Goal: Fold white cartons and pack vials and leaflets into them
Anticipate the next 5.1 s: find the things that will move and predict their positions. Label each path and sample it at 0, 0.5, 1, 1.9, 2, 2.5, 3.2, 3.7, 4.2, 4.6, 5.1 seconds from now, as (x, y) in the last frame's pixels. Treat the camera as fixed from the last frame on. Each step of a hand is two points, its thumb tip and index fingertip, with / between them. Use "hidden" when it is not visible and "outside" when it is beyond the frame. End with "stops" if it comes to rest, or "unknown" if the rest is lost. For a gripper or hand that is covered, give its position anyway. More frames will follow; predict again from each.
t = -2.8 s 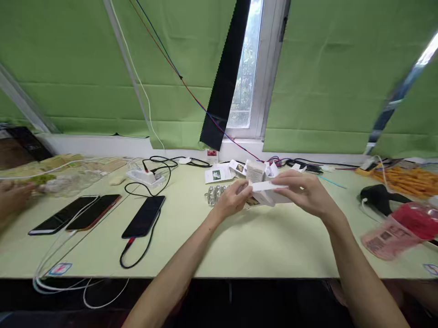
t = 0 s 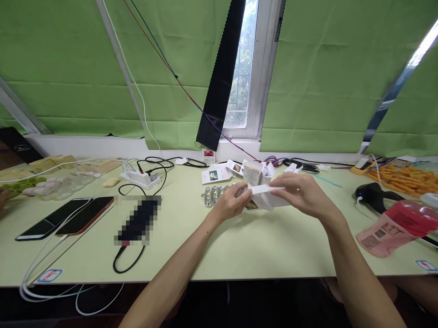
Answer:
white carton with gold picture: (264, 198) (262, 197) (261, 198) (260, 198) (260, 198) (259, 198) (253, 194) stops
left hand: (248, 198)/(254, 192) (249, 198)/(254, 192) (249, 198)/(253, 192) (249, 199)/(255, 192) (248, 198)/(255, 192) (249, 198)/(256, 190) (247, 189)/(240, 175) (245, 186)/(235, 171) (259, 209)/(246, 175) (252, 201)/(247, 176) (251, 200)/(246, 177)
right hand: (272, 189)/(267, 188) (268, 190)/(264, 189) (267, 191)/(262, 189) (264, 191)/(258, 190) (263, 191)/(258, 190) (261, 189)/(256, 189) (260, 184)/(256, 183) (258, 183)/(254, 181) (260, 181)/(256, 179) (258, 182)/(254, 181) (258, 182)/(253, 181)

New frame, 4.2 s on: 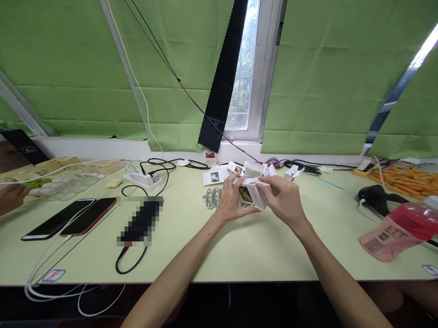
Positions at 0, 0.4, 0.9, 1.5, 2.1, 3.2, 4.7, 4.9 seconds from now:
left hand: (259, 210)/(247, 176) (252, 202)/(247, 178) stops

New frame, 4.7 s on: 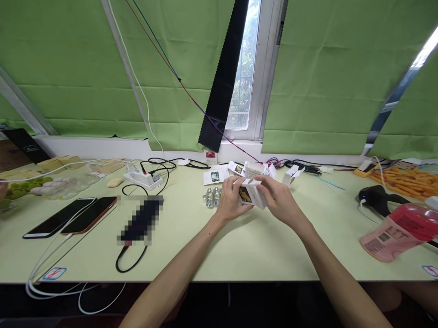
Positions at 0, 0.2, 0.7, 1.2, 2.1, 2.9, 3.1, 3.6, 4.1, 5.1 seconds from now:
right hand: (259, 184)/(252, 181) (260, 184)/(253, 180) (260, 183)/(253, 180) (258, 184)/(252, 181) (262, 186)/(251, 180) (263, 186)/(253, 180) (262, 185)/(253, 181) (261, 185)/(253, 179) (259, 184)/(256, 182) (258, 184)/(258, 191)

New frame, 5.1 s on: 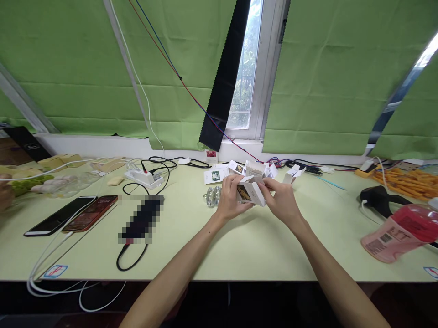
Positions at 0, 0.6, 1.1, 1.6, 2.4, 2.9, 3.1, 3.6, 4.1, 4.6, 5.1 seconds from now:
right hand: (259, 183)/(259, 190) (259, 184)/(260, 193) (259, 184)/(259, 193) (259, 183)/(260, 193) (260, 182)/(258, 178) (262, 183)/(255, 179) (261, 183)/(255, 180) (261, 184)/(258, 180) (260, 183)/(259, 183) stops

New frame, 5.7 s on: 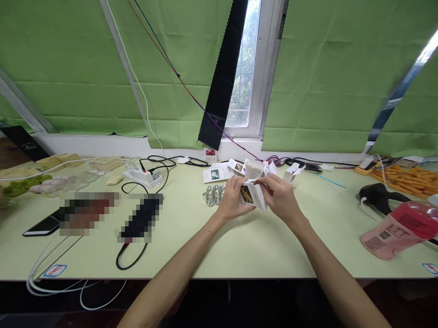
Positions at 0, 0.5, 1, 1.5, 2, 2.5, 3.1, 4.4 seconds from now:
white carton with gold picture: (253, 194) (254, 195) (254, 195) (254, 194) (253, 195) (252, 196) (251, 194) (248, 185)
left hand: (254, 204)/(250, 180) (255, 204)/(252, 182) (255, 205)/(251, 180) (256, 206)/(250, 180) (256, 206)/(249, 180) (256, 207)/(249, 180) (257, 207)/(248, 180) (249, 194)/(247, 177)
right hand: (262, 183)/(255, 185) (261, 183)/(256, 187) (261, 183)/(258, 183) (259, 181)/(258, 179) (257, 181)/(255, 180) (256, 180)/(258, 190) (256, 179)/(259, 192) (244, 194)/(255, 165)

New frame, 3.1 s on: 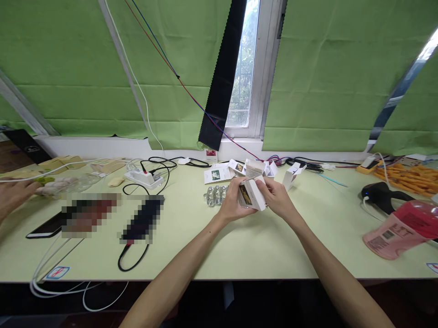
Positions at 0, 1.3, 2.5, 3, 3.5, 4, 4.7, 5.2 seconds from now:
white carton with gold picture: (252, 194) (249, 186) (277, 179) (277, 185) stops
left hand: (258, 207)/(248, 180) (250, 194)/(248, 177) (251, 193)/(250, 188) (254, 197)/(255, 195) (255, 198)/(255, 197) (261, 207)/(254, 211) (255, 201)/(249, 212) (227, 172)/(224, 171)
right hand: (256, 179)/(259, 192) (245, 195)/(255, 165) (267, 183)/(287, 160) (267, 187)/(286, 167) (268, 183)/(285, 168) (262, 183)/(261, 178) (248, 197)/(247, 186) (245, 196)/(246, 187)

